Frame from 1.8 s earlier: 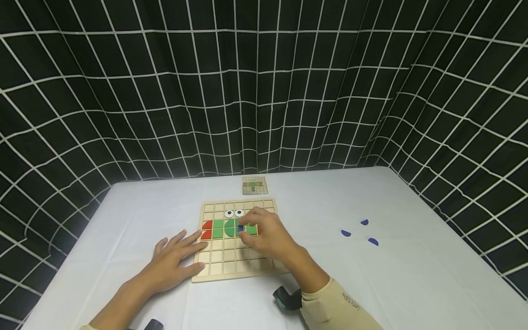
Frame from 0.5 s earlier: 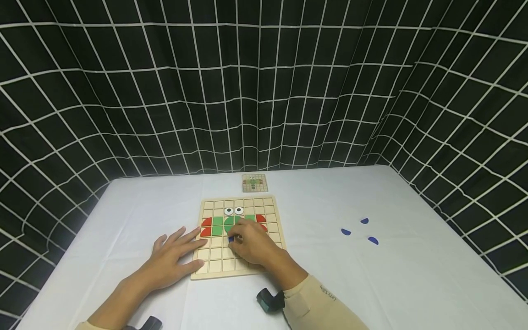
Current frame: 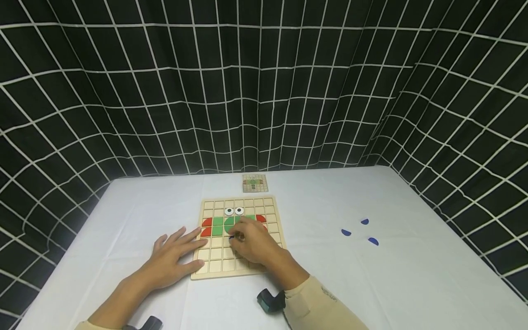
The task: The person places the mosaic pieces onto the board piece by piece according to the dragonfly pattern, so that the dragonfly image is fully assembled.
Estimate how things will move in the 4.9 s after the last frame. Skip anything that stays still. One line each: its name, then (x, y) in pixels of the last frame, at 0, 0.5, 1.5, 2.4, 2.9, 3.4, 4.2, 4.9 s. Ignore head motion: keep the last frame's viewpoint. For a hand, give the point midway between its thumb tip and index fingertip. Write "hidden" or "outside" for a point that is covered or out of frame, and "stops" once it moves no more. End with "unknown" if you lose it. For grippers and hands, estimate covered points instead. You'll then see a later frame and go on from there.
blue semicircle mosaic piece: (365, 221) (365, 221) (365, 221) hidden hidden hidden (349, 209) (337, 195)
right hand: (234, 236) (260, 211) (361, 188) (370, 214) (370, 221) (374, 224) (372, 211) (350, 227)

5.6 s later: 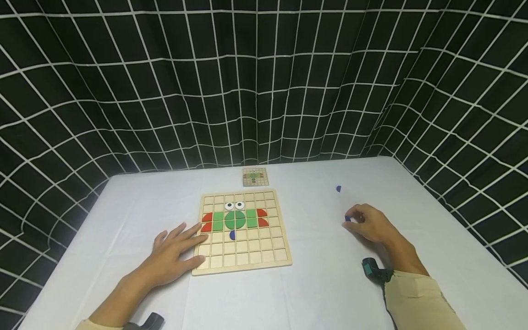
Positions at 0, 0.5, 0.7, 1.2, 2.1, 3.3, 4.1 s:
blue semicircle mosaic piece: (347, 218) (331, 215) (310, 202) (310, 202) (311, 197) (251, 215) (239, 231)
right hand: (350, 221) (352, 214) (348, 213) (323, 201) (314, 200) (254, 217) (241, 233)

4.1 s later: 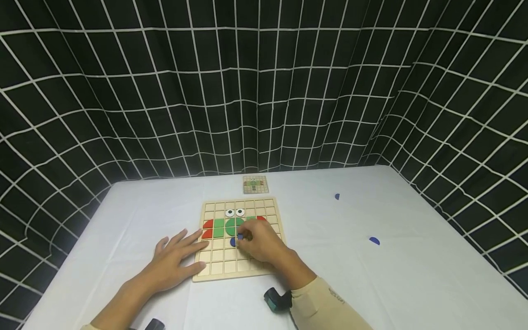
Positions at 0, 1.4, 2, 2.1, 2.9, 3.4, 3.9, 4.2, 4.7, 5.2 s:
blue semicircle mosaic piece: (337, 196) (337, 196) (337, 196) (337, 196) (337, 195) (338, 196) (329, 189) (313, 197) (259, 228) (231, 246)
right hand: (242, 239) (321, 174) (344, 176) (345, 178) (343, 195) (345, 198) (335, 191) (319, 200) (264, 232) (235, 250)

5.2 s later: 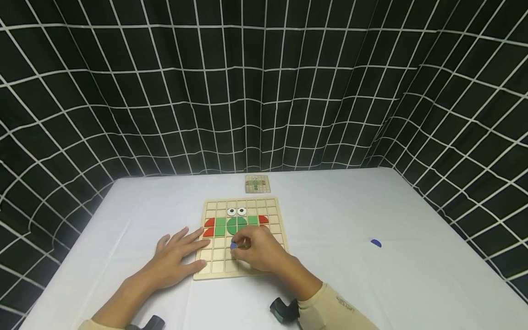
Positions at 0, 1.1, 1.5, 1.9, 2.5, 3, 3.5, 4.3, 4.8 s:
blue semicircle mosaic piece: (376, 243) (376, 243) (376, 243) (376, 243) (376, 243) (376, 243) (372, 241) (357, 231) (317, 229)
right hand: (237, 249) (246, 245) (291, 222) (339, 212) (381, 223) (382, 240) (374, 244) (360, 234) (320, 233)

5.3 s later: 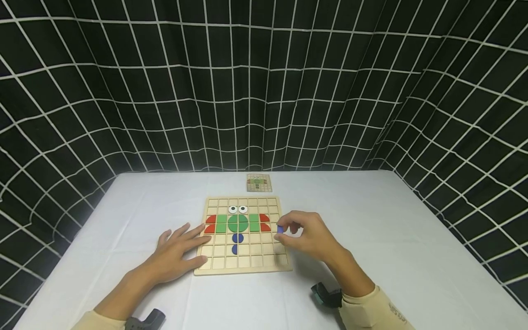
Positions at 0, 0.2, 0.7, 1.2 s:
blue semicircle mosaic piece: (280, 229) (270, 231) (247, 239) (243, 246)
right hand: (283, 234) (271, 235) (249, 243) (245, 249)

